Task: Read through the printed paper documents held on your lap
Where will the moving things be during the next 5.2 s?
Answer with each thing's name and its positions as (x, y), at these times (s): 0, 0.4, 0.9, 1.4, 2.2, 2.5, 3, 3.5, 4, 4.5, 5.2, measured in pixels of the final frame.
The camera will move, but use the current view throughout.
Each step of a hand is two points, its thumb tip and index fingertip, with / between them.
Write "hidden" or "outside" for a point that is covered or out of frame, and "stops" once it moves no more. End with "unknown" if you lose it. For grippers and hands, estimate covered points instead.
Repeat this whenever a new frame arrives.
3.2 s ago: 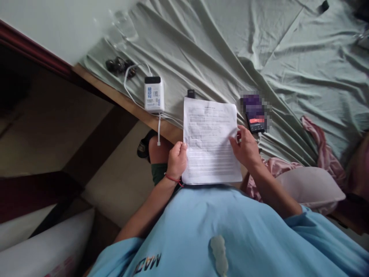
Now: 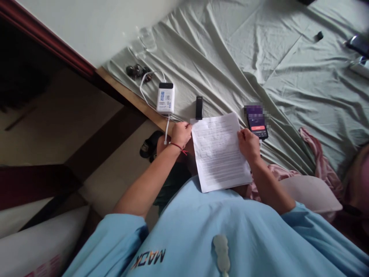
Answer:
stack of printed white papers: (221, 152) (221, 152) (221, 153) (221, 153) (221, 154) (230, 151) (221, 142) (214, 144) (215, 142) stops
left hand: (191, 125)/(192, 131) (191, 124)/(191, 130) (192, 124)/(193, 128) (188, 123)/(193, 115) (193, 125)/(201, 115) (194, 125)/(196, 115) (188, 133)/(195, 141) (191, 137)/(187, 147) (193, 134)/(188, 146) stops
right hand: (239, 132)/(237, 135) (240, 131)/(237, 136) (241, 132)/(238, 138) (241, 133)/(239, 139) (243, 134)/(240, 140) (259, 138)/(255, 143) (252, 128)/(247, 133) (237, 137)/(237, 140) stops

